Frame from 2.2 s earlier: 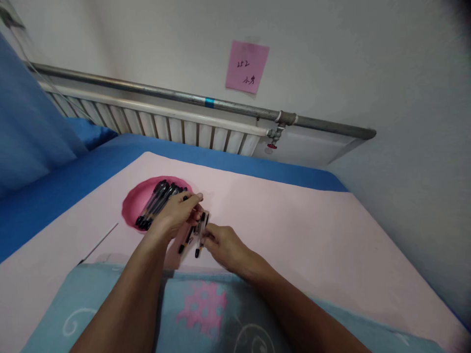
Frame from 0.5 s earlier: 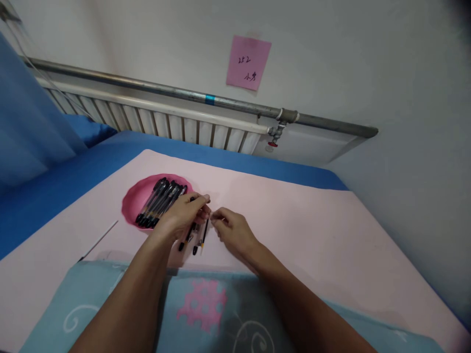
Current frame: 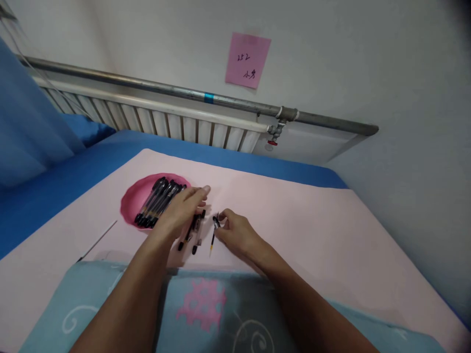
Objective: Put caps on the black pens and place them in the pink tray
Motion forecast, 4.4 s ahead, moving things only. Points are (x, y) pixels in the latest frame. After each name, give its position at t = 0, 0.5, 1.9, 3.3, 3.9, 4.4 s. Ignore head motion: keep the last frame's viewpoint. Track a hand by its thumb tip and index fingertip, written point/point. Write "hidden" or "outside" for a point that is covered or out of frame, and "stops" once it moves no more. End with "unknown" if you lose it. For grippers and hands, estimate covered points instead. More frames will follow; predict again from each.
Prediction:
clear pen cap with black clip: (216, 222) (214, 234) (211, 231) stops
clear pen with black ends: hidden hidden hidden (210, 194) (202, 206) (216, 212)
clear pen cap with black clip: hidden hidden hidden (211, 171) (181, 181) (181, 189)
left hand: (210, 188)/(210, 196) (209, 190)/(208, 198) (166, 194)/(162, 193) (215, 182)/(214, 181) (177, 171)/(177, 171) (202, 180)/(206, 178)
right hand: (219, 229)/(217, 223) (219, 233)/(216, 233) (225, 221)/(221, 221) (214, 210)/(211, 199) (216, 224)/(210, 224) (223, 220)/(209, 218)

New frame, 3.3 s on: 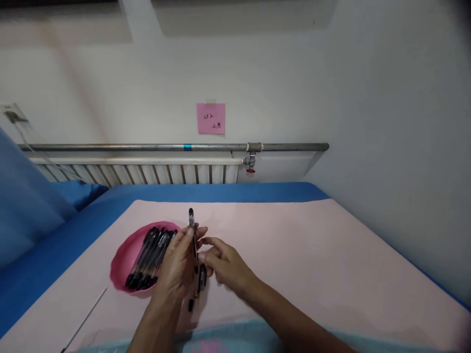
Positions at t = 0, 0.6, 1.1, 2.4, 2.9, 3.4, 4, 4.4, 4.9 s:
clear pen with black ends: (194, 240) (188, 253) (200, 258) (203, 261) (205, 250) (212, 269) (219, 262) (226, 268) (210, 281)
clear pen cap with black clip: (191, 218) (166, 233) (165, 243) (166, 242) (167, 241) (168, 242) (136, 246) (148, 245) (155, 244)
thin black ink refill: hidden hidden hidden hidden hidden (193, 242) (163, 233) (173, 244) (180, 243)
left hand: (196, 228)/(196, 227) (161, 224)/(162, 223) (182, 230)/(188, 225) (186, 231)/(190, 229) (187, 230)/(189, 229) (188, 231)/(192, 229) (142, 225)/(143, 223) (155, 226)/(157, 224) (165, 226)/(167, 226)
right hand: (200, 256)/(197, 244) (204, 271)/(198, 272) (208, 265)/(196, 266) (203, 252)/(198, 264) (204, 251)/(205, 256) (201, 254)/(202, 254) (210, 254)/(211, 257) (217, 252)/(217, 255) (209, 262)/(207, 251)

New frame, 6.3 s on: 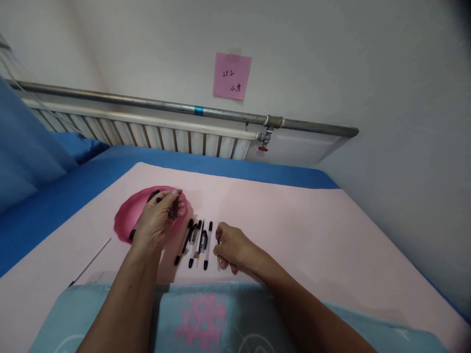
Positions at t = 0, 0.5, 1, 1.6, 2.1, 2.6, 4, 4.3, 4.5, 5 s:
clear pen cap with black clip: (168, 207) (168, 208) (196, 214) (194, 213) (187, 211) (187, 211) (214, 242) stops
thin black ink refill: (219, 250) (211, 249) stops
left hand: (180, 191)/(180, 191) (181, 193)/(180, 193) (216, 208)/(215, 211) (213, 208)/(211, 216) (206, 204)/(204, 209) (205, 205)/(204, 208) (160, 190)/(157, 191) (154, 206)/(154, 206) (164, 211)/(160, 212) (169, 205)/(166, 209)
right hand: (219, 253)/(215, 240) (214, 248)/(213, 244) (219, 216)/(218, 210) (222, 236)/(221, 239) (214, 258)/(211, 258) (214, 255)/(210, 253) (218, 239)/(215, 236) (224, 229)/(222, 227) stops

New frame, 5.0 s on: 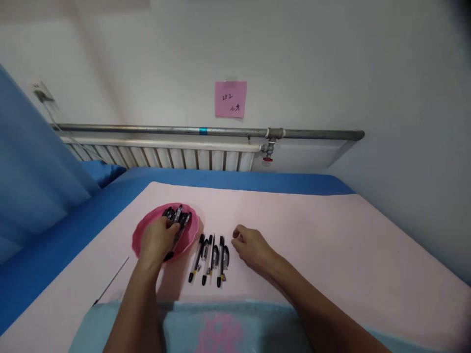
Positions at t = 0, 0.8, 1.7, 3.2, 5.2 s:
clear pen with black ends: (174, 222) (217, 252) (220, 243) (227, 233) (232, 262)
clear pen cap with black clip: (179, 211) (185, 216) (189, 230) hidden hidden
left hand: (181, 222)/(178, 226) (181, 207)/(182, 206) (206, 213)/(209, 213) (201, 210)/(199, 212) unknown
right hand: (233, 241)/(232, 241) (217, 259)/(219, 264) (219, 243)/(218, 248) (223, 235)/(225, 241) (231, 255)/(225, 232)

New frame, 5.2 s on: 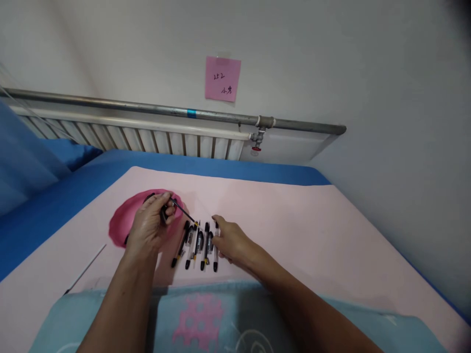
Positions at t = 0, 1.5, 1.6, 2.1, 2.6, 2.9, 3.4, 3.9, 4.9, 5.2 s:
clear pen cap with black clip: hidden hidden hidden hidden (198, 230) (203, 235) (207, 239) (202, 237) (222, 231) (228, 229)
thin black ink refill: hidden (226, 247) (225, 248) (219, 250) stops
right hand: (215, 239)/(211, 218) (227, 239)/(222, 232) (227, 241)/(221, 234) (224, 243)/(220, 242) (223, 238)/(218, 238) (230, 222)/(224, 222) (226, 232)/(221, 234) (224, 252)/(221, 255) (223, 232)/(219, 219) (230, 228)/(227, 217)

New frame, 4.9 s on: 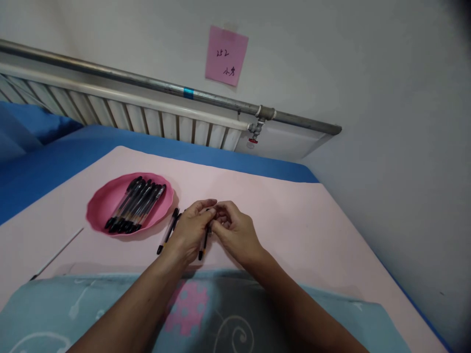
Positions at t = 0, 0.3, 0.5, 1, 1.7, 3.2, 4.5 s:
small metal pen tip: hidden (212, 235) (212, 235) (212, 235) (212, 235) (208, 245) (212, 251)
left hand: (219, 209)/(217, 200) (210, 200)/(207, 194) (203, 196)/(200, 191) (204, 199)/(201, 193) (205, 200)/(204, 196) (178, 189)/(178, 186) (152, 201)/(147, 205)
right hand: (215, 221)/(211, 208) (221, 218)/(218, 206) (222, 219)/(219, 214) (223, 220)/(218, 215) (214, 225)/(211, 223) (211, 244)/(212, 251) (226, 224)/(223, 227)

